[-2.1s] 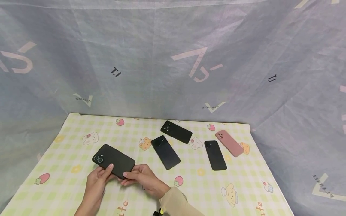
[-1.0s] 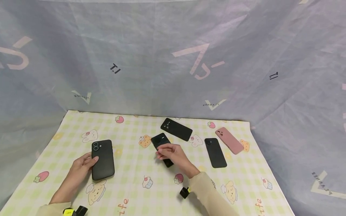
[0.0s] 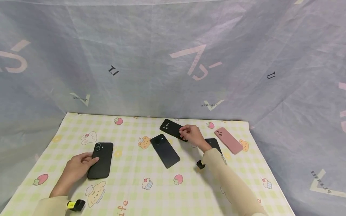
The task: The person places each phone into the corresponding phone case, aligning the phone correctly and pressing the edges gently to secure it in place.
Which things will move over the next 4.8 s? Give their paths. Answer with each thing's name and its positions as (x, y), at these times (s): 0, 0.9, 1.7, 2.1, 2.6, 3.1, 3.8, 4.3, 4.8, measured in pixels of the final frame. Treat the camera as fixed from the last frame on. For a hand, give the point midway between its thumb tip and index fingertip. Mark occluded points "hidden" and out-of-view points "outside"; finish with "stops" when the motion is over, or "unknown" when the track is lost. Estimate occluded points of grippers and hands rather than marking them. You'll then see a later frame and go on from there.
black phone case with four camera holes: (175, 130) (175, 130) (175, 130) (175, 129) (175, 130) (175, 131) (179, 136) (183, 142) (184, 145)
left hand: (95, 154) (94, 159) (94, 160) (94, 160) (94, 160) (96, 161) (111, 164) (140, 162) (151, 148)
right hand: (180, 132) (180, 128) (179, 133) (178, 129) (179, 129) (181, 131) (185, 134) (190, 140) (191, 144)

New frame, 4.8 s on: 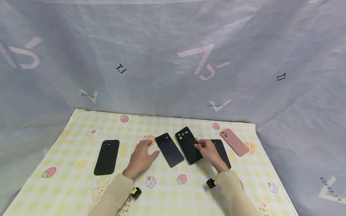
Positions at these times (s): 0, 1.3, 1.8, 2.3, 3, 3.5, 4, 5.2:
black phone case with four camera holes: (189, 145) (190, 147) (189, 146) (190, 146) (190, 147) (188, 149) (188, 151) (177, 153)
dark gray phone with round camera: (169, 150) (170, 150) (170, 149) (169, 151) (166, 154) (164, 159) (161, 160) (160, 160)
left hand: (156, 147) (163, 147) (164, 144) (163, 143) (159, 146) (156, 149) (154, 155) (152, 155)
right hand: (196, 144) (197, 146) (197, 145) (197, 145) (197, 147) (195, 149) (196, 150) (185, 154)

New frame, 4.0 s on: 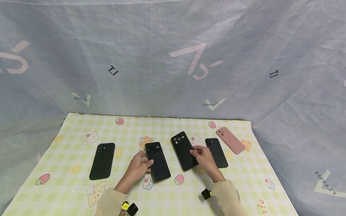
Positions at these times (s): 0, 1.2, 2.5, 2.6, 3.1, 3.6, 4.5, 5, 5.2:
black phone case with four camera holes: (184, 151) (174, 154) (164, 158) (164, 159) (163, 160) (163, 160) (162, 157) (160, 149) (160, 148)
dark gray phone with round camera: (158, 161) (156, 161) (157, 162) (157, 162) (159, 162) (160, 162) (160, 159) (160, 149) (160, 149)
left hand: (151, 156) (149, 156) (154, 155) (153, 155) (157, 153) (156, 153) (156, 151) (152, 146) (152, 146)
right hand: (192, 150) (181, 155) (172, 160) (172, 160) (170, 160) (169, 160) (168, 160) (168, 157) (169, 157)

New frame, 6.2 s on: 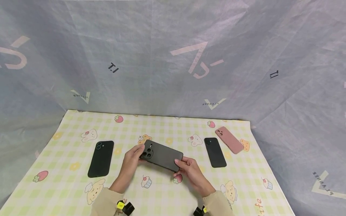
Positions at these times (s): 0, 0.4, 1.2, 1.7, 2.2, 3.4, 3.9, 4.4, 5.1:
black phone case with four camera holes: (162, 156) (160, 163) (160, 163) (160, 163) (160, 164) (160, 163) (161, 166) (161, 166) (165, 160)
dark gray phone with round camera: (162, 157) (160, 164) (160, 164) (160, 164) (160, 164) (160, 163) (161, 167) (161, 167) (165, 161)
left hand: (146, 145) (146, 149) (146, 149) (147, 149) (147, 152) (147, 154) (148, 155) stops
right hand: (173, 161) (173, 165) (172, 165) (172, 165) (173, 165) (174, 161) (176, 162) (177, 161) (181, 158)

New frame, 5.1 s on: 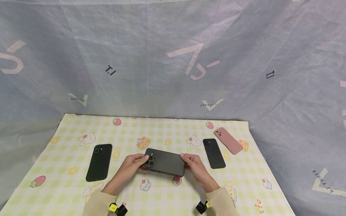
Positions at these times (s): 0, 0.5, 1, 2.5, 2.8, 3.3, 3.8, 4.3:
left hand: (149, 156) (149, 163) (150, 164) (149, 161) stops
right hand: (180, 159) (182, 157) (180, 157) (177, 156) (175, 159) (175, 161) stops

